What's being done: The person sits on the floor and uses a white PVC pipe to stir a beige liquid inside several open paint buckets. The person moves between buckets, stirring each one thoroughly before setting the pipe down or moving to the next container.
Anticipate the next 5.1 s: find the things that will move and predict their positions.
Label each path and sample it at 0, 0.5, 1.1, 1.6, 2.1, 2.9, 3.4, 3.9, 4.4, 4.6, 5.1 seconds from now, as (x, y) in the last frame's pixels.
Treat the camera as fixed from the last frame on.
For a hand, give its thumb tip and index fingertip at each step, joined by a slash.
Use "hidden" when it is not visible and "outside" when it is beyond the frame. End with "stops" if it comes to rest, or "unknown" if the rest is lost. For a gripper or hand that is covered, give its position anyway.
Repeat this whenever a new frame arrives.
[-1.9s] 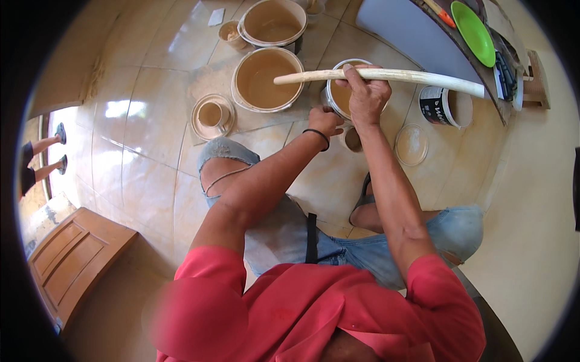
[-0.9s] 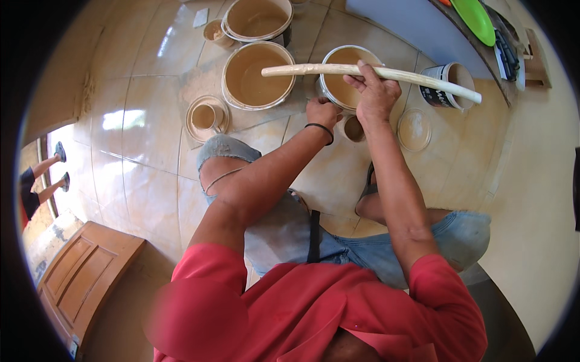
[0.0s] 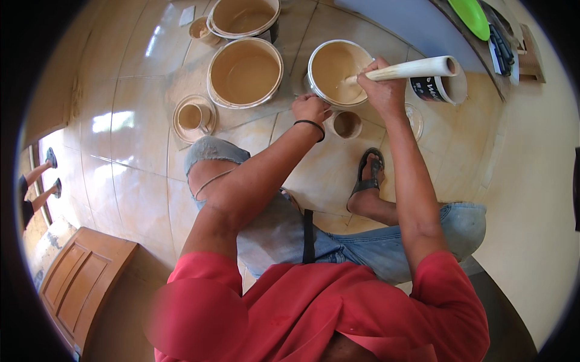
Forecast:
white PVC pipe: (399, 71) (406, 67) (392, 72) (387, 66) (385, 67) (378, 69) (372, 69) (379, 63) (384, 61) (379, 48) (384, 47)
left hand: (322, 101)/(318, 94) (323, 100)/(320, 93) (334, 109)/(335, 108) (344, 89)/(343, 95) (361, 91)/(352, 90) (382, 94)/(369, 50) (332, 68)/(328, 60) (321, 59)/(323, 65) (312, 55)/(315, 61) (313, 53)/(313, 57) (307, 65)/(307, 66)
right hand: (361, 76)/(366, 74) (360, 76)/(366, 74) (351, 75)/(358, 74) (348, 73)/(354, 72) (348, 71)/(353, 72) (349, 53)/(350, 57) (351, 54)/(350, 73) (357, 53)/(355, 66) (361, 51)/(362, 65) (356, 38)/(356, 53) (361, 35)/(365, 51)

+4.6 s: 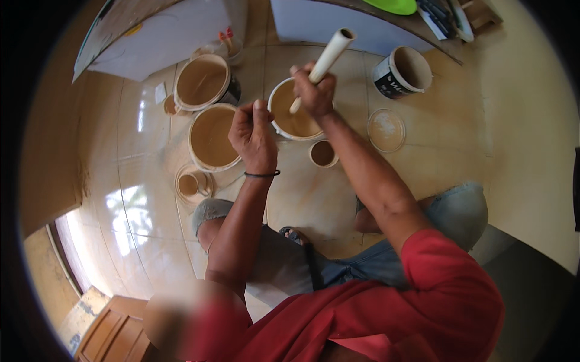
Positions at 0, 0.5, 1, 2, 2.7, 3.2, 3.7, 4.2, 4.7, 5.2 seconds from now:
white PVC pipe: (320, 71) (323, 68) (323, 68) (326, 66) (331, 65) (326, 69) (310, 82) (313, 77) (303, 82) (320, 77)
left hand: (259, 103)/(263, 105) (265, 112)/(268, 112) (267, 109)/(268, 108) (267, 109)/(269, 109) (279, 109)/(277, 111) (286, 113)/(284, 114) (279, 108)/(280, 111) (272, 107)/(277, 111) (269, 108)/(276, 112) (272, 112)/(275, 114)
right hand: (296, 71)/(302, 84) (299, 66)/(308, 79) (298, 69)/(306, 79) (299, 65)/(308, 76) (304, 67)/(313, 77) (301, 69)/(307, 81) (285, 78)/(295, 88) (289, 75)/(298, 85) (284, 82)/(289, 87) (295, 74)/(303, 85)

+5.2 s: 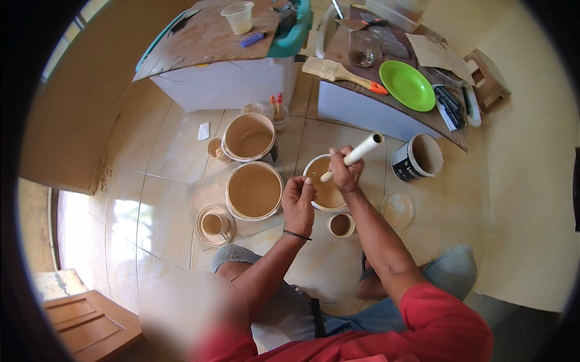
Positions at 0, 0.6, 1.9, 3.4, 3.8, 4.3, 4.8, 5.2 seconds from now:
white PVC pipe: (352, 157) (367, 158) (372, 155) (302, 178) (309, 189) (319, 186) (324, 192) (309, 184)
white-rimmed bucket of beige paint: (327, 183) (330, 182) (342, 178) stops
left hand: (308, 180)/(309, 182) (304, 186)/(307, 190) (318, 180)/(324, 185) (337, 174)/(332, 176) (341, 181)/(338, 182) (346, 174)/(345, 175) (344, 176)/(341, 174) (336, 175)/(333, 175)
right hand: (332, 151)/(337, 163) (348, 149)/(354, 161) (354, 149)/(360, 159) (370, 228)/(369, 222) (374, 205)/(370, 206) (425, 174)/(435, 163) (419, 180)/(420, 171) (419, 181)/(420, 177)

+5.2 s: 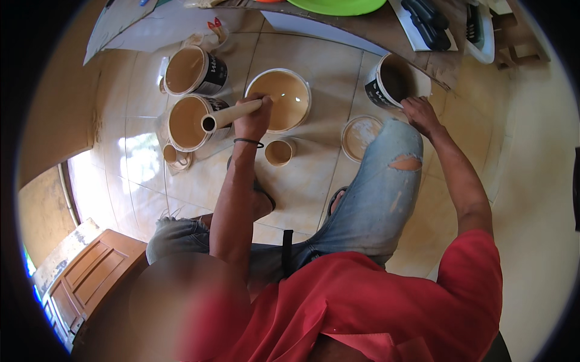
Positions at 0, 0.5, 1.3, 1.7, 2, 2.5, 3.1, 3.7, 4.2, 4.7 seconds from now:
white PVC pipe: (236, 112) (241, 115) (247, 91) (254, 80) (245, 76) (248, 71) (247, 70) (247, 70) (242, 73) (242, 83)
black-labelled bucket of murky water: (397, 82) (387, 87) (342, 108) (321, 107) (313, 107) (312, 108) (312, 110) (310, 113) (309, 112) (348, 90)
left hand: (268, 99)/(270, 98) (268, 99)/(269, 98) (265, 90)/(264, 88) (263, 87)/(264, 86) (257, 85)/(259, 84) (258, 84)/(258, 83) (257, 83)/(256, 83) (256, 82)/(255, 83) (254, 83)/(252, 83) (260, 88)/(258, 86)
right hand: (402, 112)/(405, 107) (413, 116)/(409, 116) (381, 134)/(379, 130) (362, 126)/(357, 120) (348, 121)/(345, 114) (344, 119)/(340, 109) (339, 120)/(338, 108) (333, 122)/(334, 110) (341, 129)/(339, 117) (368, 122)/(371, 119)

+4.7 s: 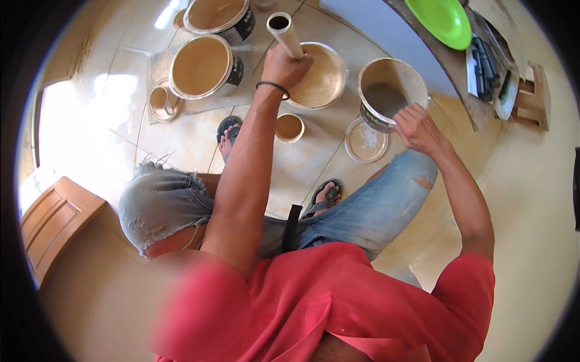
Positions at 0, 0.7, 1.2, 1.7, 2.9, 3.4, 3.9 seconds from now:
white PVC pipe: (291, 43) (337, 86) (314, 76) (343, 85) (354, 62) (348, 57) (359, 70)
left hand: (309, 56)/(305, 53) (341, 89)/(332, 82) (327, 101)/(332, 85) (278, 43)/(278, 54) (298, 37)/(290, 61) stops
right hand: (397, 126)/(401, 124) (356, 113)/(369, 86) (321, 96)/(324, 81) (314, 99)/(314, 95) (321, 81)/(325, 82) (323, 79)/(327, 78) (327, 75)/(331, 73)

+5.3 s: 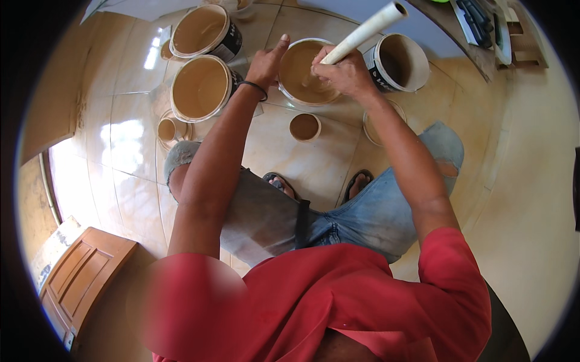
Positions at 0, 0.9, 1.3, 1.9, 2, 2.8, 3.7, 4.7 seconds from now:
white PVC pipe: (355, 41) (352, 54) (358, 65) (360, 64) (358, 45) (360, 55) (356, 41) (368, 58)
left hand: (286, 35)/(286, 60) (288, 35)/(288, 61) (284, 36)/(285, 56) (284, 36)/(287, 58) (286, 37)/(287, 59) (287, 38)/(288, 57) (274, 22)/(264, 36) outside/(469, 361)
right hand: (316, 69)/(318, 67) (327, 63)/(330, 60) (320, 64)/(324, 62) (326, 63)/(330, 60) (331, 65)/(335, 62) (316, 67)/(318, 65) (327, 66)/(330, 64) (332, 68)/(338, 66)

